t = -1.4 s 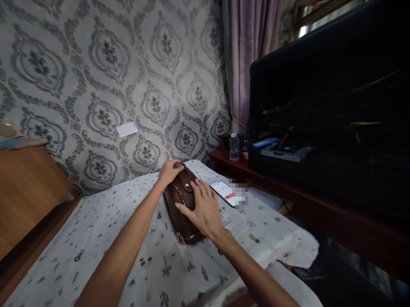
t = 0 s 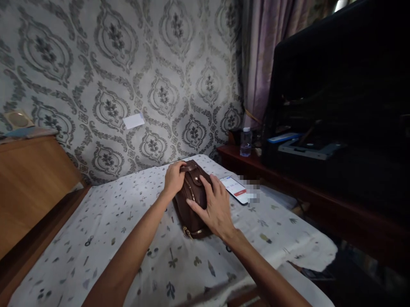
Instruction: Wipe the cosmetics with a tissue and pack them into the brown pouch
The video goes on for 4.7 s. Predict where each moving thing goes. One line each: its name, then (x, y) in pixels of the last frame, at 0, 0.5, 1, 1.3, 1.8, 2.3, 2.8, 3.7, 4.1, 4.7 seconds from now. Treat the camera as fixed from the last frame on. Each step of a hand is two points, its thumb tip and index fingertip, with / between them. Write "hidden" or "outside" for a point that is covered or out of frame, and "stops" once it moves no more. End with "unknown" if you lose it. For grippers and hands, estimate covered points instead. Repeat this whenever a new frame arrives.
left hand: (184, 170)/(189, 165) (175, 167)/(177, 168) (178, 168)/(178, 173) (183, 166)/(184, 168) (197, 160)/(197, 165) (202, 164)/(197, 170) (181, 171)/(181, 173) (202, 169)/(201, 168) (205, 163)/(201, 170) (209, 167)/(204, 173)
right hand: (189, 199)/(201, 177) (187, 201)/(198, 179) (186, 201)/(199, 179) (188, 201)/(200, 180) (195, 199)/(202, 183) (195, 198)/(203, 181) (197, 199)/(202, 181) (206, 201)/(212, 184) (208, 201)/(210, 185) (207, 200)/(209, 184)

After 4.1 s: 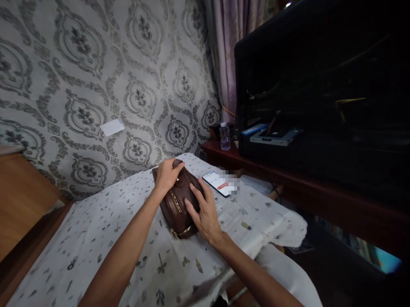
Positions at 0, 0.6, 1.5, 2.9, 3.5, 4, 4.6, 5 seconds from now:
left hand: (183, 163)/(179, 170) (185, 166)/(182, 172) (167, 172)/(164, 180) (163, 172)/(163, 179) (166, 173)/(166, 180) (171, 176)/(172, 181) (186, 169)/(187, 172) (185, 169)/(185, 174)
right hand: (188, 199)/(189, 184) (187, 199)/(188, 182) (175, 194)/(172, 183) (169, 191)/(169, 182) (170, 191)/(172, 177) (185, 199)/(185, 185) (197, 194)/(204, 181) (191, 195)/(204, 180)

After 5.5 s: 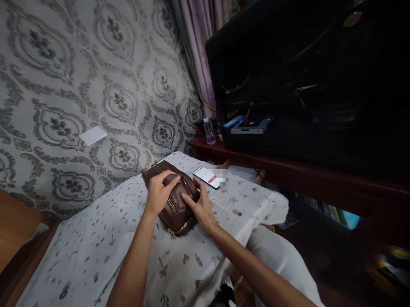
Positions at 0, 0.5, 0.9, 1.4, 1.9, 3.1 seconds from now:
left hand: (179, 176)/(179, 179) (159, 185)/(161, 186) (161, 186)/(163, 191) (167, 199)/(171, 197) (171, 208)/(174, 198) (181, 205)/(174, 195)
right hand: (183, 193)/(192, 178) (177, 199)/(191, 177) (177, 199)/(190, 178) (180, 196)/(190, 176) (184, 192)/(177, 188) (193, 200)/(186, 200)

